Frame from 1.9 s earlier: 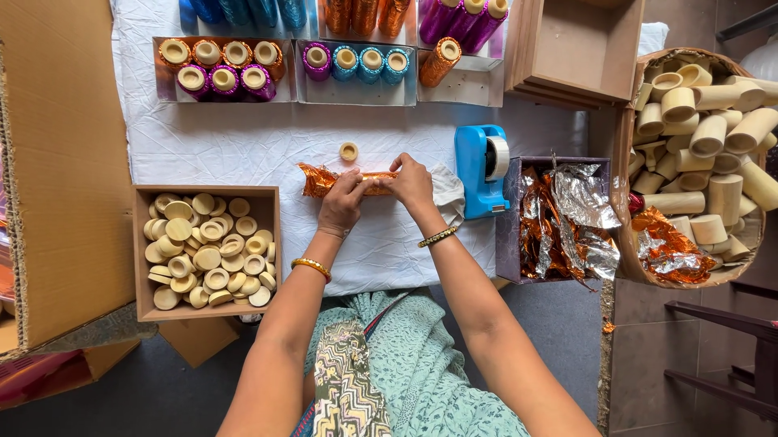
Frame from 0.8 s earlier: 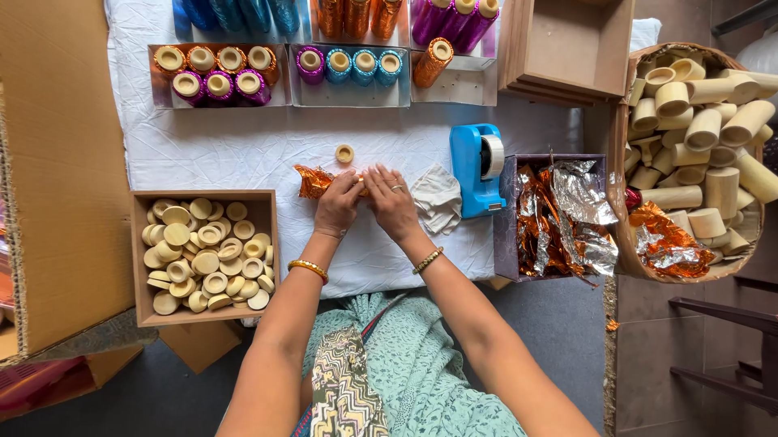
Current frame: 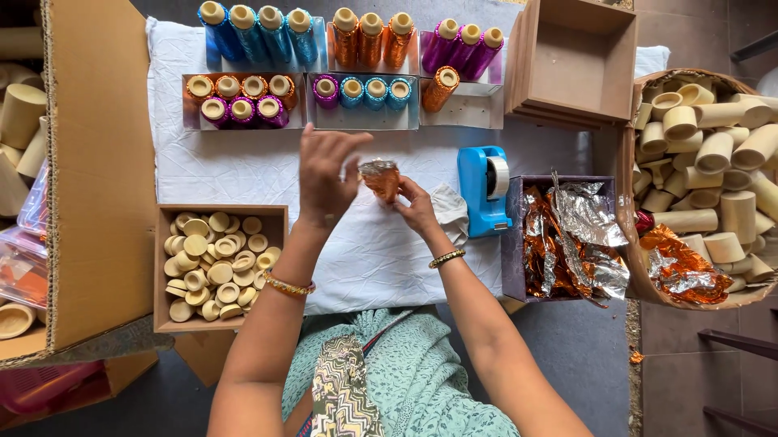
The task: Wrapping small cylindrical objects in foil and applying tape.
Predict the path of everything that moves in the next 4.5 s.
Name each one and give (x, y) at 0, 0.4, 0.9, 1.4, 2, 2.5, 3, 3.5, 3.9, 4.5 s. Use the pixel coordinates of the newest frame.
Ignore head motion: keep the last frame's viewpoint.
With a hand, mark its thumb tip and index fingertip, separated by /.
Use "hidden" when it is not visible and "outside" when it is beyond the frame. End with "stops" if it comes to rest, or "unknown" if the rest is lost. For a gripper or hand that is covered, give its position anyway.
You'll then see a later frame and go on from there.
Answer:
left hand: (359, 160)/(370, 146) (391, 205)/(390, 173) (390, 208)/(379, 176) (386, 185)/(383, 178) (380, 189)/(383, 178) (387, 190)/(386, 175) (391, 187)/(388, 181) stops
right hand: (389, 201)/(389, 176) (390, 207)/(390, 183) (385, 203)/(393, 176) (394, 187)/(398, 172) (395, 192)/(395, 180) (398, 191)/(394, 184) (400, 190)/(404, 180) (395, 184)/(397, 178) (397, 188)/(398, 181) (396, 191)/(398, 184)

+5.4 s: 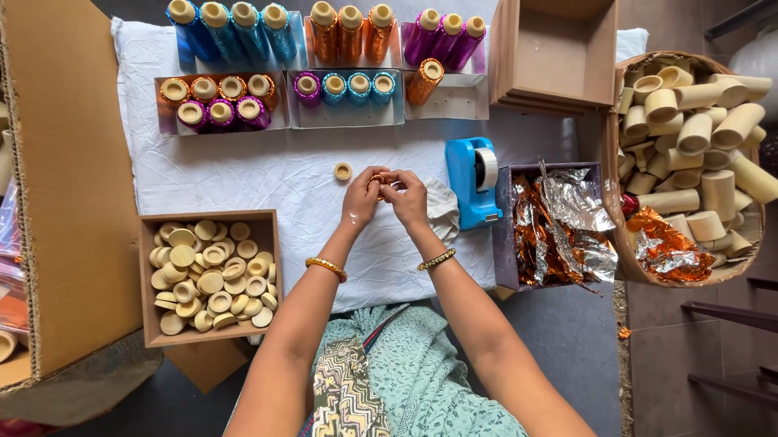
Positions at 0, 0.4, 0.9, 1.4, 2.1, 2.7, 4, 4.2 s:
orange foil-wrapped cylinder: (382, 186) (381, 183) (379, 185) (376, 182) (382, 151) stops
round wooden cap: (343, 171) (343, 171) (343, 171) (343, 171) (337, 160) (391, 146) (356, 185) (367, 194)
small white rag: (441, 208) (441, 208) (441, 208) (441, 208) (441, 208) (441, 208) (425, 200) (417, 194)
left hand: (376, 180)/(387, 169) (379, 180)/(379, 143) (384, 188)/(389, 150) (383, 185)/(390, 155) (346, 165)/(342, 147) (391, 156)/(395, 137) (359, 181)/(357, 172) (368, 193)/(369, 179)
right hand: (382, 184)/(382, 174) (376, 199)/(382, 168) (377, 197)/(383, 170) (373, 194)/(379, 166) (380, 165)/(398, 127) (408, 179)/(397, 155) (430, 207)/(421, 195) (424, 198)/(414, 185)

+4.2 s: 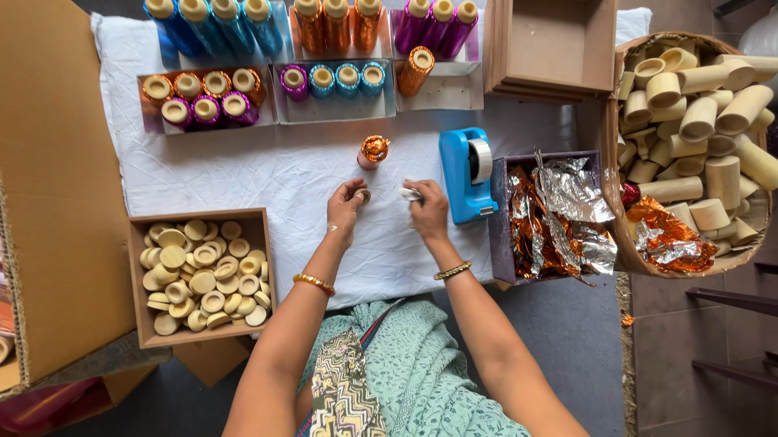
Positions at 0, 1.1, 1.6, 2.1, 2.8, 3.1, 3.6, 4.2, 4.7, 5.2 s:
round wooden cap: (361, 195) (358, 198) (355, 196) (348, 195) (347, 191) (348, 192) (349, 187) (354, 186) (358, 186) (357, 176)
small white rag: (411, 194) (373, 201) (387, 207) (355, 198) (354, 194) (362, 185) (360, 184) (367, 189) (371, 185) (373, 175)
left hand: (362, 193)/(363, 180) (362, 204)/(354, 188) (353, 204)/(349, 181) (344, 198)/(351, 187) (346, 199)/(351, 183) (347, 203)/(353, 189) (349, 196)/(348, 178) (355, 195)/(356, 191) (357, 190)/(357, 183) (359, 183)/(356, 176)
right hand: (418, 198)/(408, 185) (382, 210)/(373, 197) (391, 203)/(391, 189) (365, 203)/(359, 199) (364, 202)/(356, 197) (366, 196)/(360, 183) (363, 193)/(363, 185) (365, 193)/(367, 187) (364, 192)/(368, 186) (366, 185)/(369, 179)

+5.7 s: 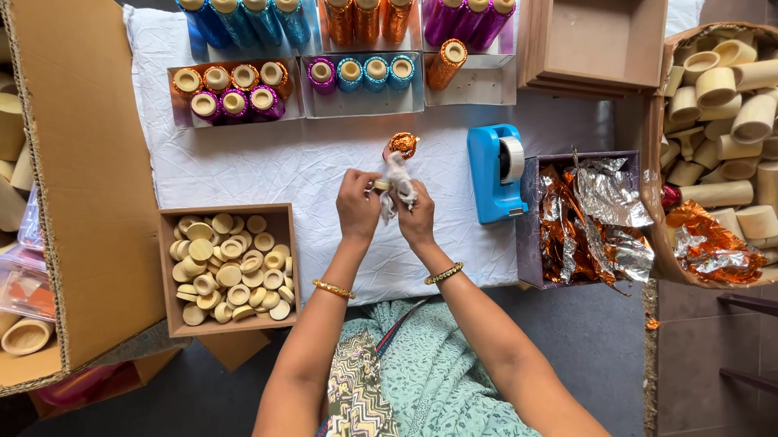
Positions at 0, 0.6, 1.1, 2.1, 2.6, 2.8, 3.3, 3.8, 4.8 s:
round wooden cap: (381, 185) (381, 183) (381, 183) (372, 183) (373, 189) (371, 189) (368, 189) (425, 148) (401, 145)
small white rag: (396, 185) (394, 187) (394, 189) (401, 195) (390, 199) (396, 201) (395, 197) (406, 205) (406, 205)
left hand: (376, 187)/(379, 176) (381, 183)/(380, 178) (382, 184)/(384, 176) (367, 178)/(374, 166) (371, 180)/(380, 171) (381, 186)/(388, 179) (360, 179)/(370, 171) (379, 173)/(380, 162) (394, 149)/(392, 135)
right hand: (391, 193)/(394, 181) (394, 190)/(394, 181) (388, 193)/(391, 184) (401, 191)/(402, 182) (391, 207)/(385, 190) (395, 208)/(388, 194) (407, 212)/(399, 188) (419, 159)/(426, 145) (396, 160)/(403, 134)

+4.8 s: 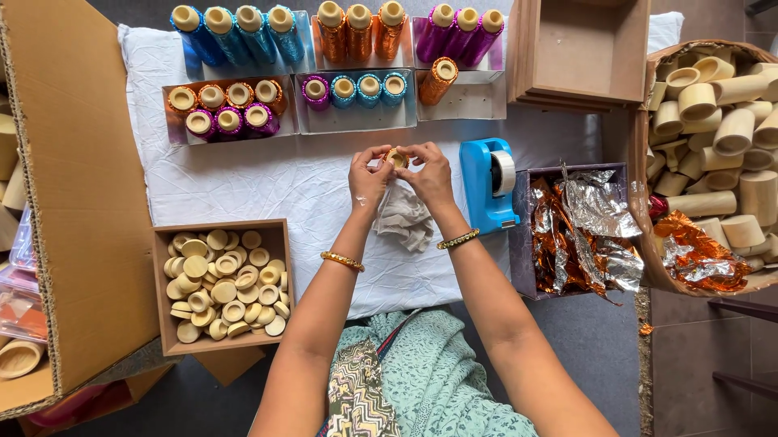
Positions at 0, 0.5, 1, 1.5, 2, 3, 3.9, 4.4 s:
orange foil-wrapped cylinder: (395, 161) (395, 161) (398, 163) (396, 162) (396, 161) (471, 106) (459, 83) (460, 85)
round wooden cap: (397, 158) (398, 158) (400, 160) (398, 159) (399, 158) (484, 99) (467, 74) (469, 77)
left hand: (391, 162)/(389, 148) (394, 160)/(392, 146) (395, 161)/(393, 149) (395, 163)/(393, 147) (396, 161)/(392, 137) (366, 215)/(356, 191) stops
right hand: (393, 173)/(399, 147) (405, 155)/(406, 146) (404, 155)/(406, 147) (403, 155)/(402, 148) (404, 153)/(402, 146) (464, 116)/(483, 86) (474, 71)/(475, 54) (468, 77)/(475, 65)

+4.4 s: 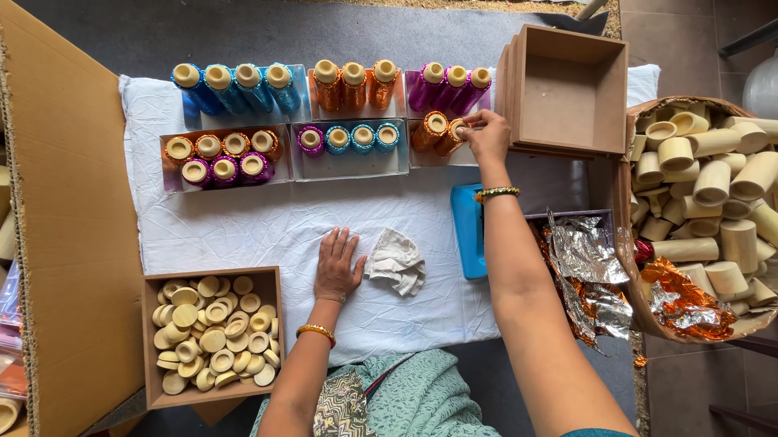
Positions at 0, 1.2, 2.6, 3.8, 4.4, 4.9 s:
right hand: (459, 128)/(465, 118) (460, 131)/(460, 118) (453, 137)/(452, 129) (454, 139)/(466, 115) (463, 158)/(456, 113) (461, 148)/(455, 123)

